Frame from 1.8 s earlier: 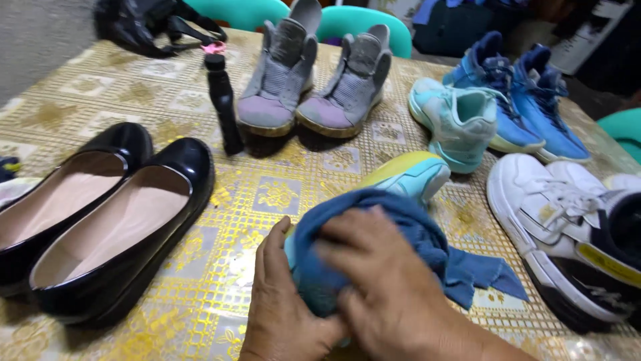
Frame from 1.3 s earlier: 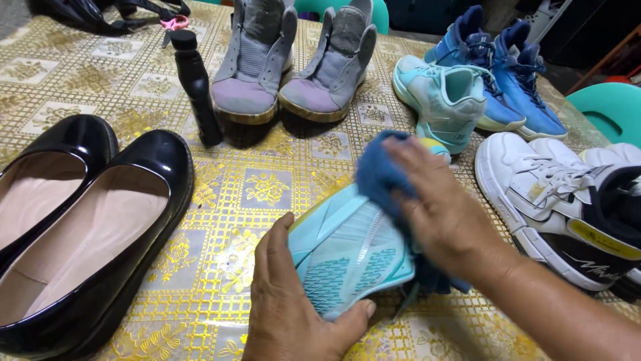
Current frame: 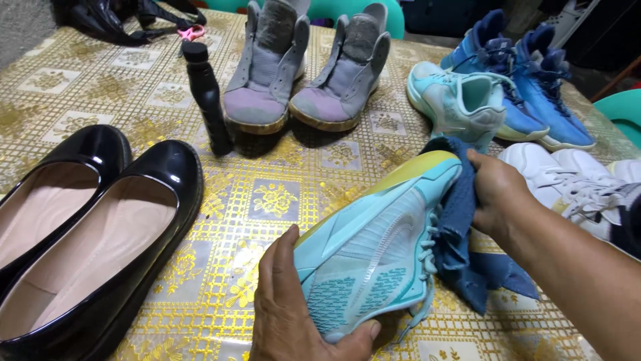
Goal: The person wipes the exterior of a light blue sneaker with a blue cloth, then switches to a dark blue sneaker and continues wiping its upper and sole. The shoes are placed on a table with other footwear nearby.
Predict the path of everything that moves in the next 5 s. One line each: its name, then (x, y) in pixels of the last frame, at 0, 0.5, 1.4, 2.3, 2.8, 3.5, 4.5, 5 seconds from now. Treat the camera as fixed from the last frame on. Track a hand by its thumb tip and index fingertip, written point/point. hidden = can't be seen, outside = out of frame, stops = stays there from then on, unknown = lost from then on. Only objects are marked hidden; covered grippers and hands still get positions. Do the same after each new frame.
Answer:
light blue sneaker: (371, 246) (361, 255) (358, 262) (367, 259) (380, 242) (360, 219) (390, 196) (385, 188)
blue cloth: (461, 226) (410, 186) (362, 225) (387, 211) (369, 254) (491, 252) (397, 292) (376, 297)
left hand: (368, 327)/(286, 224) (371, 326)/(282, 228) (369, 326)/(279, 232) (372, 330)/(284, 227) (365, 323)/(283, 224) (272, 191)/(263, 181) (380, 259)/(373, 157) (388, 237)/(359, 164)
right hand: (467, 148)/(445, 153) (391, 225)/(396, 176) (360, 277)/(338, 237) (403, 230)/(392, 197) (379, 231)/(359, 217) (540, 195)/(507, 196) (420, 236)/(393, 232) (401, 233)/(371, 237)

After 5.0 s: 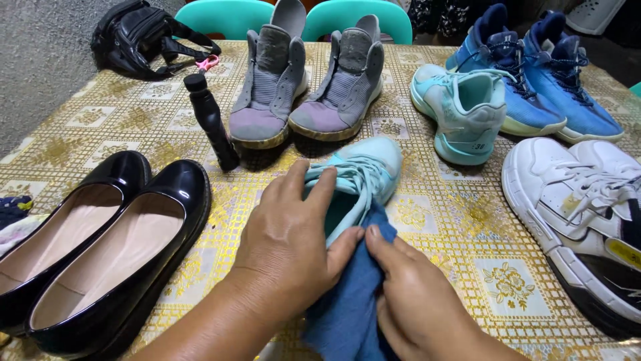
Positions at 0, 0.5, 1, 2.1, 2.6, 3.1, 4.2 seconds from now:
light blue sneaker: (351, 191) (342, 184) (326, 219) (286, 222) (306, 206) (397, 145) (425, 101)
blue cloth: (353, 296) (358, 289) (367, 245) (346, 252) (381, 258) (479, 226) (465, 222)
left hand: (356, 237)/(325, 170) (345, 222)/(323, 167) (285, 217)/(285, 171) (263, 228)/(245, 241) (277, 279)/(270, 238) (405, 208)/(397, 174) (427, 127)/(425, 96)
right hand: (375, 233)/(350, 239) (376, 224)/(352, 231) (351, 241)/(357, 184) (315, 200)/(314, 174) (372, 221)/(362, 219) (487, 148)/(530, 133) (470, 156)/(507, 131)

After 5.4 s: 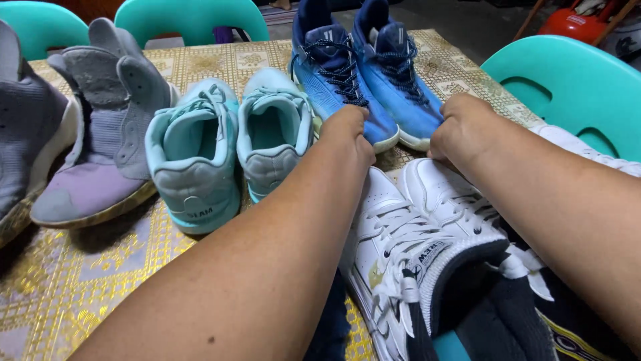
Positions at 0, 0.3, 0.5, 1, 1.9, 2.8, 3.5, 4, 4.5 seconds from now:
blue cloth: (333, 326) (333, 326) (333, 326) (333, 326) (333, 326) (294, 299) (356, 327) (343, 340) outside
dark blue sneaker with navy collar: (339, 80) (336, 73) (340, 70) (298, 114) outside outside stops
dark blue sneaker with navy collar: (399, 78) (400, 70) (408, 64) (472, 63) outside outside outside outside outside
left hand: (365, 105)/(361, 108) (367, 107)/(361, 117) (367, 102)/(361, 103) (265, 210)/(273, 213) unknown
right hand: (438, 92)/(435, 99) (441, 101)/(439, 104) (448, 93)/(446, 93) (554, 93)/(503, 143) outside outside outside outside unknown

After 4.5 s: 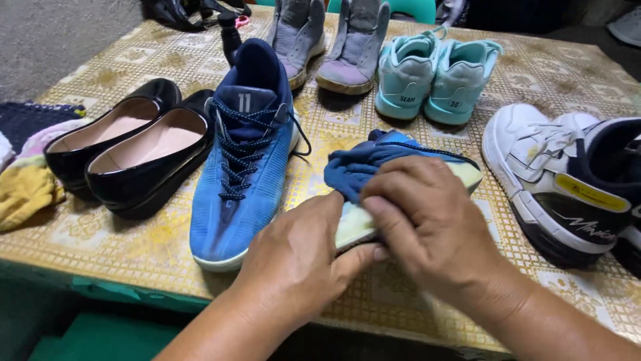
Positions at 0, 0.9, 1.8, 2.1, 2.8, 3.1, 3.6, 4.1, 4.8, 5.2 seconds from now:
blue cloth: (366, 168) (378, 183) (396, 187) (304, 236) (338, 214) (402, 186) (420, 200) (477, 195) (467, 213) (416, 164)
dark blue sneaker with navy collar: (386, 196) (364, 206) (330, 221) (361, 191) (349, 194) (339, 218) (341, 217) (403, 190) (432, 188) (402, 186)
left hand: (382, 253)/(342, 210) (385, 265)/(334, 231) (305, 279)/(294, 216) (294, 281)/(300, 236) (309, 276)/(300, 229) (313, 280)/(296, 232) (310, 284)/(298, 238) (385, 193)/(354, 169) (405, 174)/(370, 141) (391, 174)/(355, 145)
right hand: (371, 210)/(370, 194) (396, 201)/(395, 191) (378, 196)/(373, 178) (291, 288)/(276, 254) (329, 250)/(312, 222) (389, 202)/(386, 182) (409, 198)/(403, 175) (478, 158)/(477, 155) (473, 157)/(465, 158) (453, 183)/(442, 158)

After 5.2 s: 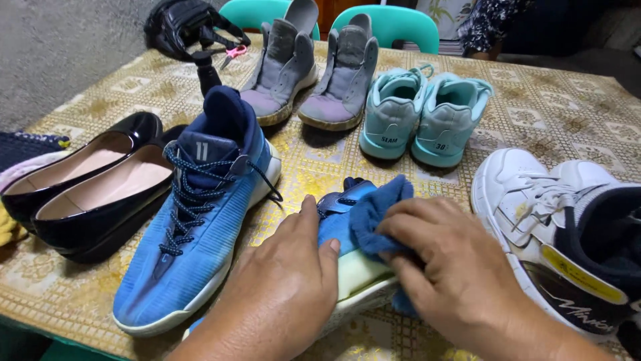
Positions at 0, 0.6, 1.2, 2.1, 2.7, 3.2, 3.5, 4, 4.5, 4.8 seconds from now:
blue cloth: (383, 216) (341, 202) (320, 207) (408, 231) (393, 239) (413, 237) (436, 249) (390, 266) (410, 263) (386, 261)
dark blue sneaker with navy collar: (346, 256) (326, 261) (327, 267) (339, 257) (342, 259) (346, 259) (351, 267) (337, 282) (343, 272) (327, 274)
left hand: (329, 244)/(299, 203) (322, 246)/(287, 197) (316, 250)/(276, 189) (303, 256)/(273, 187) (307, 253)/(280, 186) (303, 256)/(274, 186) (306, 259)/(277, 192) (301, 258)/(274, 192) (309, 266)/(284, 206) (307, 258)/(285, 202)
right hand: (401, 257)/(391, 227) (350, 223)/(340, 198) (334, 225)/(321, 209) (424, 253)/(410, 219) (417, 279)/(403, 248) (436, 277)/(426, 246) (460, 248)/(454, 232) (414, 317)/(397, 282) (422, 294)/(418, 268) (408, 292)/(400, 265)

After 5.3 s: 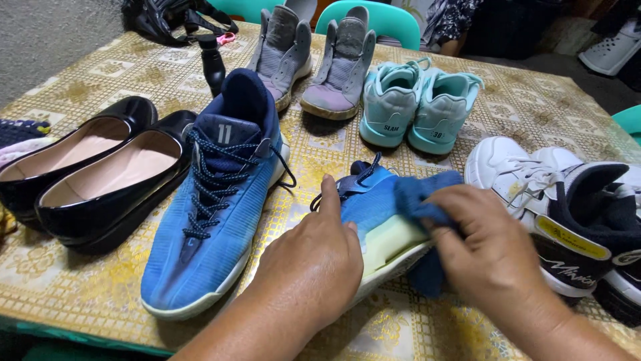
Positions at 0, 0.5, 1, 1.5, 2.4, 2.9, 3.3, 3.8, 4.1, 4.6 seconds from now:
blue cloth: (426, 211) (452, 219) (394, 211) (453, 234) (494, 265) (454, 296) (468, 250) (451, 248) (421, 205) (431, 269)
dark blue sneaker with navy collar: (373, 231) (373, 226) (367, 244) (387, 226) (407, 215) (360, 268) (364, 279) (349, 272) (342, 261) (339, 260)
left hand: (350, 229)/(315, 182) (345, 225)/(312, 181) (349, 231)/(315, 185) (399, 259)/(317, 195) (374, 219)/(378, 176) (339, 246)/(327, 212) (355, 200)/(365, 180) (333, 228)/(376, 216) (366, 160)/(365, 148) (314, 266)/(302, 253)
right hand: (439, 223)/(434, 199) (438, 181)/(427, 180) (400, 241)/(391, 213) (455, 181)/(434, 191) (505, 206)/(471, 199) (461, 239)/(422, 249) (513, 204)/(489, 202) (462, 200)/(440, 206) (382, 226)/(413, 176) (394, 202)/(395, 210)

